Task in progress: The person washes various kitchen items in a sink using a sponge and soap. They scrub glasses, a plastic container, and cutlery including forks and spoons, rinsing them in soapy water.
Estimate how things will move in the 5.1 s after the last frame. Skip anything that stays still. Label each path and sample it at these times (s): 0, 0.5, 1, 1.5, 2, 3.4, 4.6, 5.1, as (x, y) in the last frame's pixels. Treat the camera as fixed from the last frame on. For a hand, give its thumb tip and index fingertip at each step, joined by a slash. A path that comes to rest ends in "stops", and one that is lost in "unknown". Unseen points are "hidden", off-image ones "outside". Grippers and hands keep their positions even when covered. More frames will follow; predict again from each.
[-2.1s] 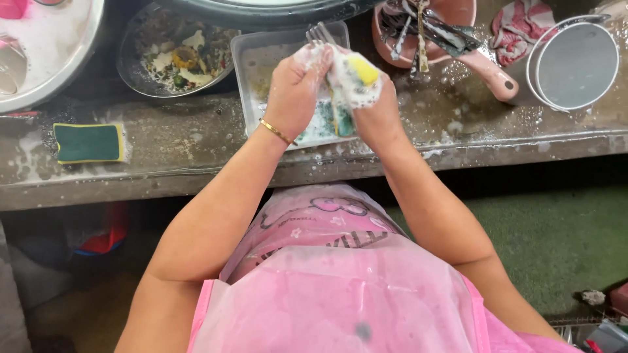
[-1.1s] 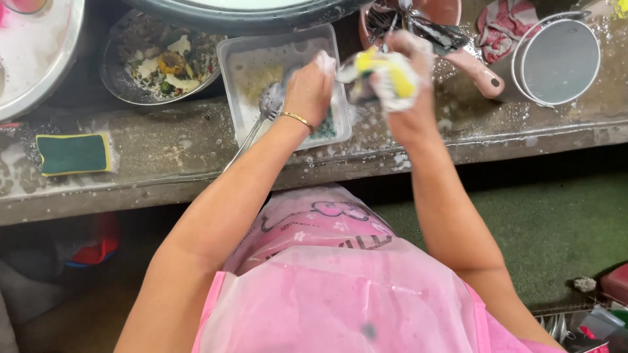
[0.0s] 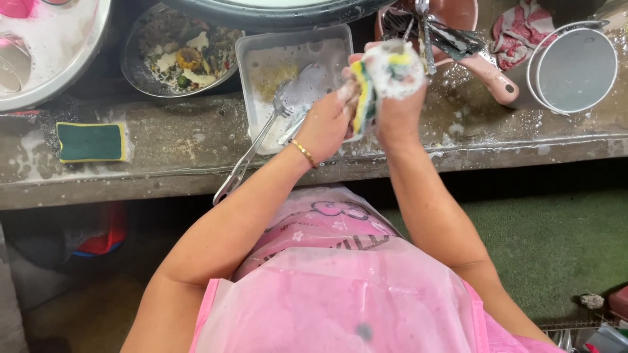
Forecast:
worn soapy yellow-green sponge: (378, 83) (379, 76) (358, 103) (422, 116) (415, 88) (369, 69) (423, 91) (416, 37)
metal spoon: (329, 106) (330, 106) (337, 86) (388, 70) hidden hidden hidden hidden
metal spoon: hidden hidden hidden hidden (320, 90) (359, 59) hidden hidden
metal fork: hidden hidden hidden hidden hidden hidden (329, 79) (365, 89)
left hand: (350, 99)/(356, 109) (346, 109)/(354, 110) (332, 87)/(341, 86) (305, 64)/(308, 77) (314, 98)/(333, 80) (329, 88)/(337, 79) (320, 99)/(321, 96) (334, 111)/(339, 121)
right hand: (372, 55)/(373, 49) (391, 42)/(385, 39) (338, 92)/(343, 93) (419, 108)/(420, 111) (412, 73)/(412, 70) (355, 66)/(354, 66) (403, 78)/(409, 73) (393, 16)/(395, 13)

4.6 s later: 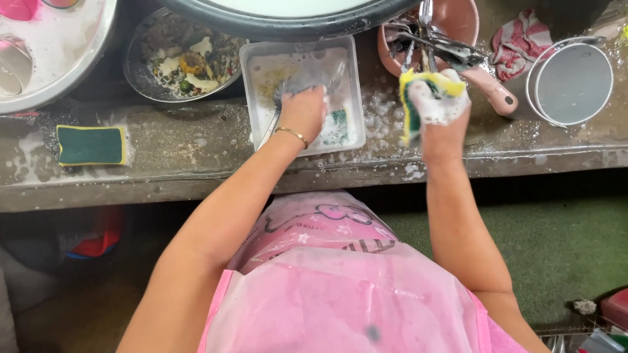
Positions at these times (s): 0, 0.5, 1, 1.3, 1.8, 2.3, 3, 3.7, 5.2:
worn soapy yellow-green sponge: (427, 98) (421, 46) (390, 65) (367, 116) (422, 141) (410, 117) (289, 94) (349, 66) (311, 70)
metal fork: (332, 83) (369, 95) (363, 92) (372, 87) (402, 88) hidden hidden hidden hidden
metal pasta tongs: (270, 126) (270, 126) (270, 126) (270, 126) (270, 126) (281, 103) (272, 127) (337, 136) (257, 160)
left hand: (322, 104)/(323, 100) (337, 116)/(343, 126) (339, 109)/(349, 108) (339, 111)/(343, 98) (292, 78)/(296, 84) (267, 108)/(269, 108) (290, 133)/(297, 137) (322, 115)/(332, 150) (284, 102)/(288, 81)
right hand: (407, 85)/(413, 80) (399, 25)/(401, 22) (393, 45)/(393, 38) (381, 71)/(374, 71) (422, 136)/(415, 135) (395, 105)/(405, 112) (293, 96)/(296, 63) (349, 52)/(342, 55) (308, 69)/(309, 61)

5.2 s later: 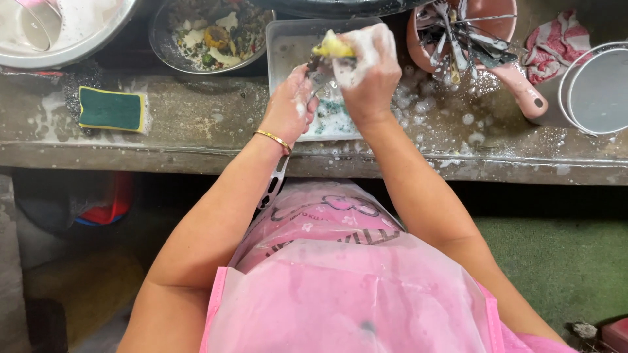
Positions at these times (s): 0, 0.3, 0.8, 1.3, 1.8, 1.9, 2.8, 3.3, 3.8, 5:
worn soapy yellow-green sponge: (339, 54) (329, 75) (329, 87) (357, 120) (333, 101) (336, 94) (334, 69) (344, 107) (481, 133) (300, 102)
metal pasta tongs: (292, 123) (292, 126) (320, 60) (331, 82) (321, 67) (334, 69) (316, 66) (312, 64) (518, 78) (470, 90)
left hand: (308, 86)/(314, 65) (304, 90)/(313, 69) (314, 27)/(329, 27) (290, 3)/(337, 20) (300, 11)/outside (262, 25)/(356, 3) (325, 4)/outside outside (355, 65)/(383, 45) (278, 67)/(270, 51)
right hand: (336, 53)/(338, 44) (333, 79)/(335, 64) (321, 62)/(322, 57) (324, 94)/(320, 111) (317, 79)/(324, 79) (325, 62)/(326, 46) (325, 55)/(326, 52) (333, 93)/(341, 98) (472, 117)/(491, 90) (342, 119)/(328, 84)

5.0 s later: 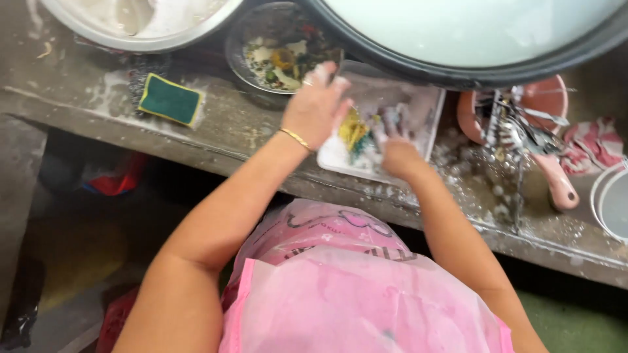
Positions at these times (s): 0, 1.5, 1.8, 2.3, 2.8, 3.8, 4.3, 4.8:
green scouring sponge with yellow edges: (170, 99) (159, 7) outside outside outside outside outside outside
clear drinking glass: (132, 14) outside outside outside outside outside outside outside
left hand: (346, 102)/(342, 86) outside outside outside outside outside outside outside
right hand: (387, 161)/(380, 125) (170, 30)/(177, 12) outside outside outside outside outside outside

